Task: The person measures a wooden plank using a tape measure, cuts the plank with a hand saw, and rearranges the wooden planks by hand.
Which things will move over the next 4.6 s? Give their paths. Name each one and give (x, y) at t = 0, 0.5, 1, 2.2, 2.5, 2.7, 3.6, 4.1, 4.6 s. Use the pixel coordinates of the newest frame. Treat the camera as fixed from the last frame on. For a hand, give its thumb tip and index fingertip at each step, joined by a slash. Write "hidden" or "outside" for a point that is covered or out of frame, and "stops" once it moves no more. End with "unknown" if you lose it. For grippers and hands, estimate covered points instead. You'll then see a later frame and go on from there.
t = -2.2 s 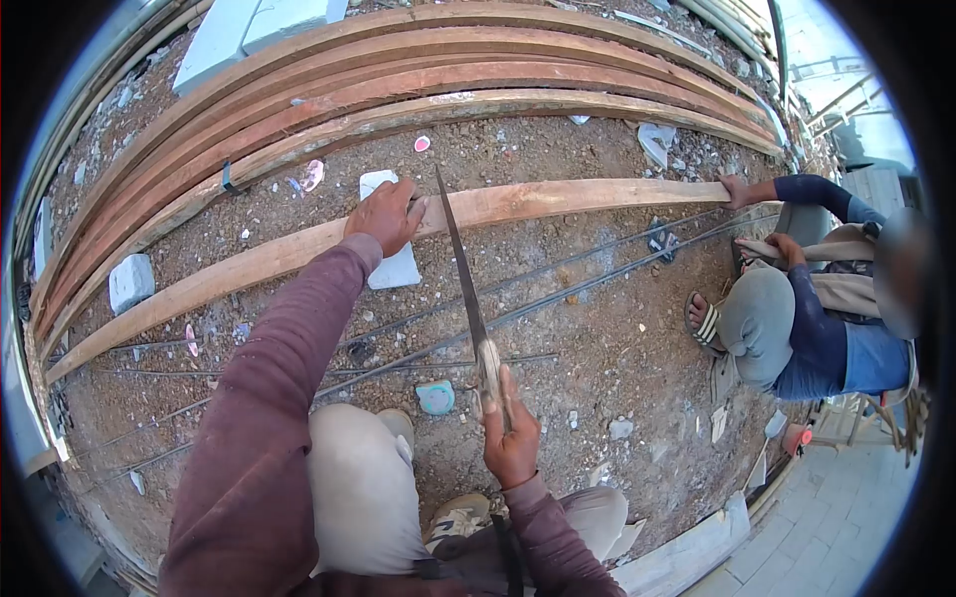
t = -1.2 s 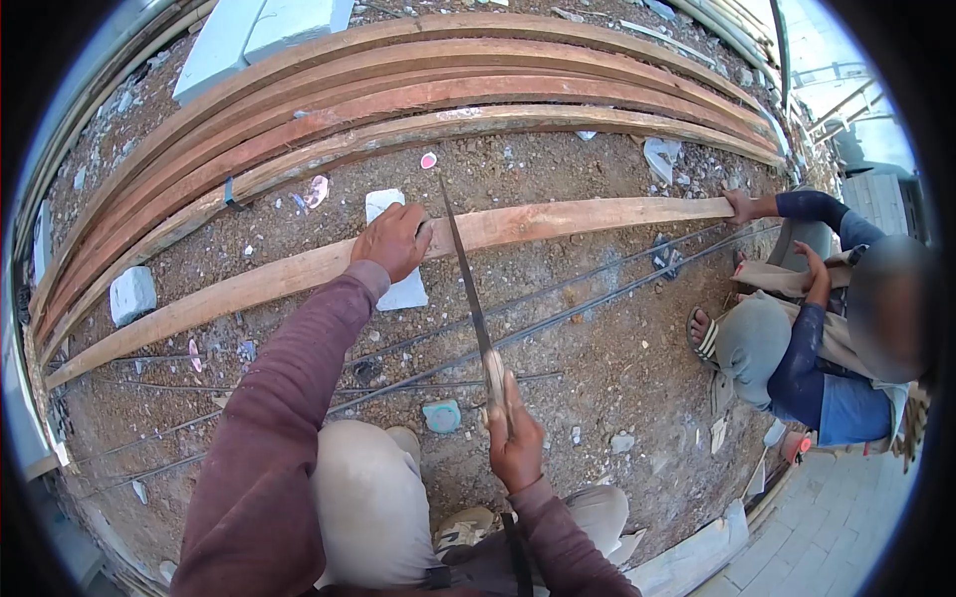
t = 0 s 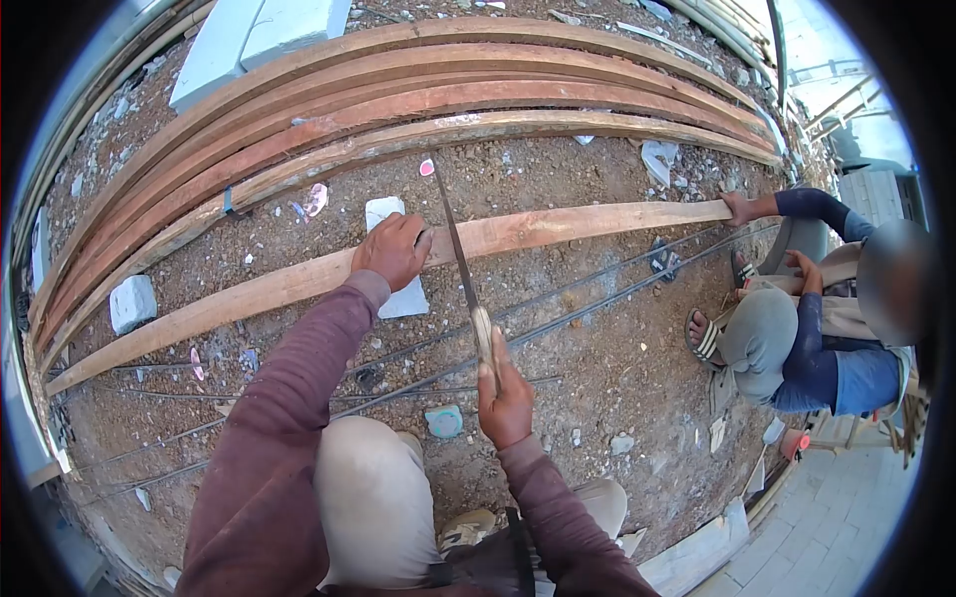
hand saw with wooden handle: (466, 282) (470, 291) (485, 356) (483, 348) (484, 351) (464, 273) (472, 307) (484, 351) (463, 263)
right hand: (489, 394)/(501, 357) (495, 404)/(511, 367) (502, 447)/(517, 413) (501, 439)/(515, 407) (502, 445)/(517, 415) (483, 386)/(498, 353) (493, 413)/(506, 381) (500, 441)/(513, 412) (483, 372)/(495, 341)

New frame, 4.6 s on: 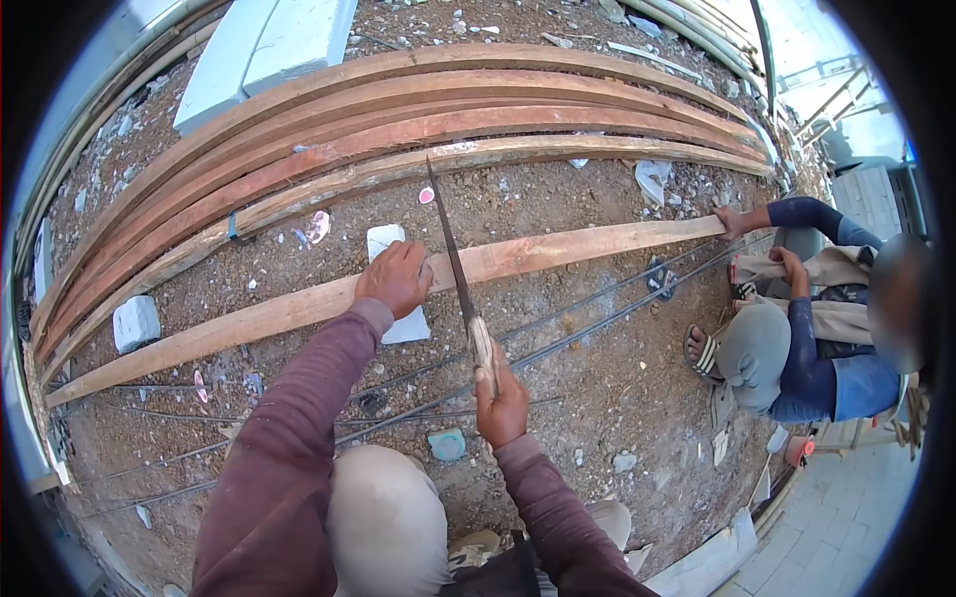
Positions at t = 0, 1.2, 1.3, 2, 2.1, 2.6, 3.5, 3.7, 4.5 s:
hand saw with wooden handle: (463, 290) (462, 289) (476, 345) (467, 311) (482, 374) (473, 333) (464, 300) (487, 374) (478, 355)
right hand: (484, 395)/(495, 365) (482, 393)/(496, 361) (496, 440)/(508, 412) (490, 411)/(497, 384) (501, 450)/(510, 424) (492, 415)/(502, 388) (488, 397)/(497, 368) (503, 453)/(515, 426) (496, 427)/(505, 400)

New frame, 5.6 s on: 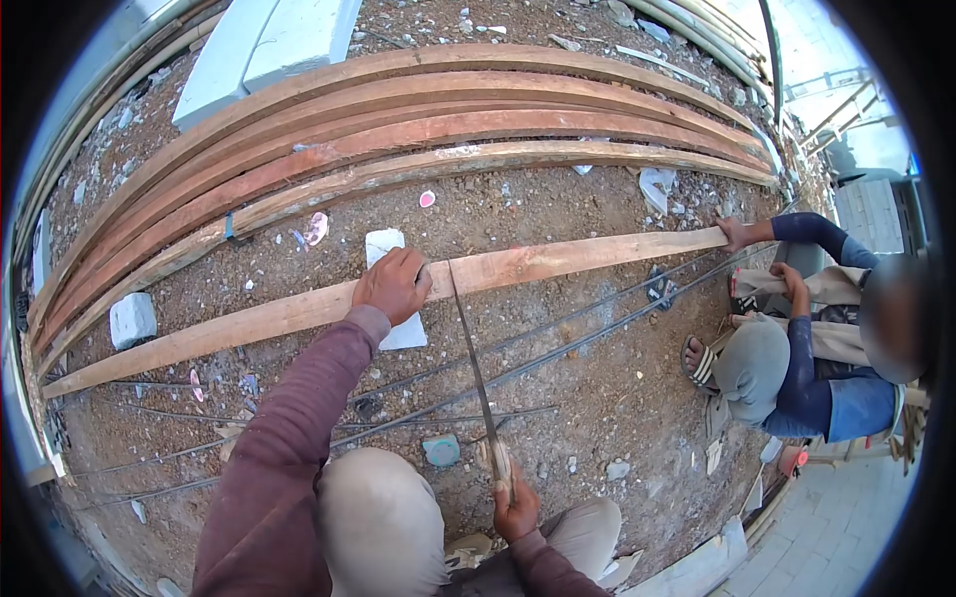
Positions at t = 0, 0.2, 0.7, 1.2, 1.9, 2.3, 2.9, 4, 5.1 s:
hand saw with wooden handle: (480, 382) (462, 312) (479, 382) (474, 362) (478, 381) (480, 380) (462, 312) (458, 291) (473, 358)
right hand: (493, 465)/(506, 437) (482, 407)/(493, 379) (494, 461)/(505, 435) (488, 435)/(499, 409) (493, 470)/(506, 444) (494, 466)/(506, 439) (482, 409)/(492, 383) (479, 396)/(488, 372) (487, 432)/(497, 408)

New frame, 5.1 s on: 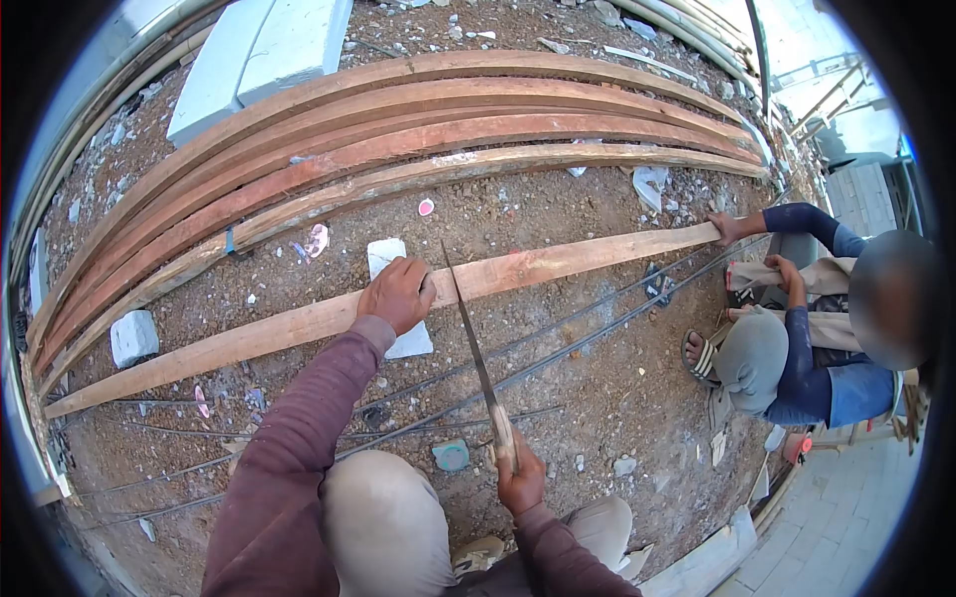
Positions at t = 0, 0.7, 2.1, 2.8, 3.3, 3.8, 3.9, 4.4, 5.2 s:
hand saw with wooden handle: (480, 363) (484, 385) (497, 398) (479, 350) (492, 396) (487, 382) (470, 321) (472, 328) (479, 336)
right hand: (497, 435)/(505, 411) (503, 464)/(513, 439) (516, 473)/(528, 438) (505, 449)/(518, 413) (514, 476)/(526, 443) (501, 453)/(513, 422) (491, 414)/(502, 381) (493, 420)/(505, 386) (483, 403)/(499, 365)

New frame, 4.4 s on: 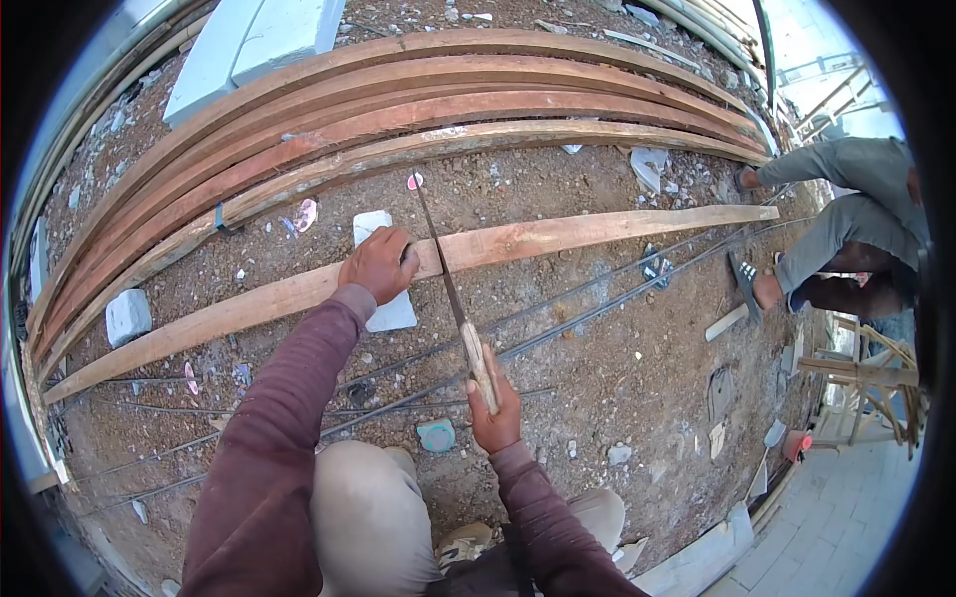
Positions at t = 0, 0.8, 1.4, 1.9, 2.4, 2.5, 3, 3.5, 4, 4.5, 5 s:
right hand: (474, 395)/(489, 360) (463, 377)/(482, 337) (466, 354)/(480, 325) (463, 349)/(474, 324) (472, 353)/(482, 326) (472, 353)/(481, 326) (467, 344)/(472, 328) stops

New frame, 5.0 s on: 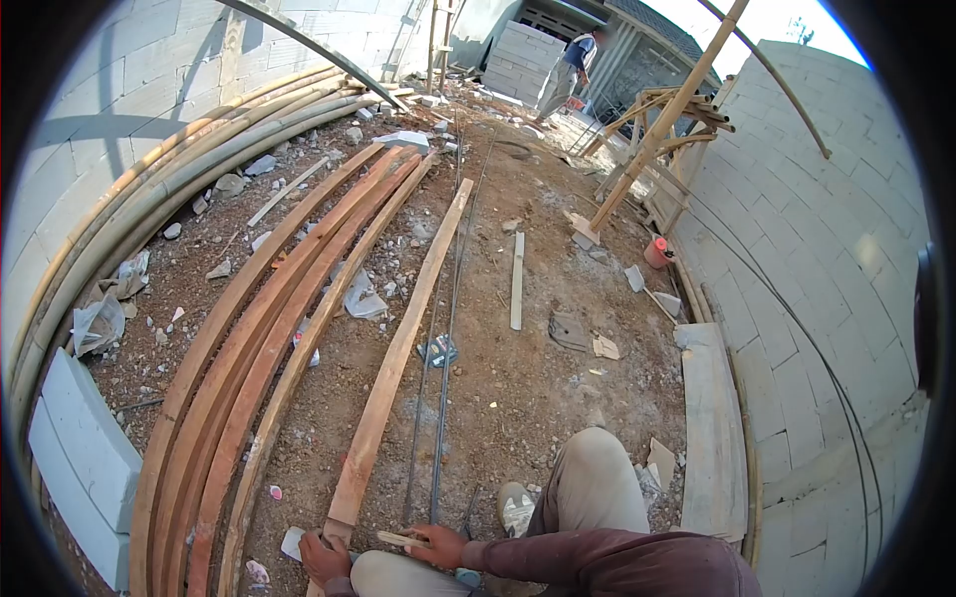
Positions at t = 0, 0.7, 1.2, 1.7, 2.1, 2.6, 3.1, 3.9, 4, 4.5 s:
hand saw with wooden handle: (376, 534) (377, 535) (378, 535) (377, 535) (352, 528) (379, 536) (372, 533) stops

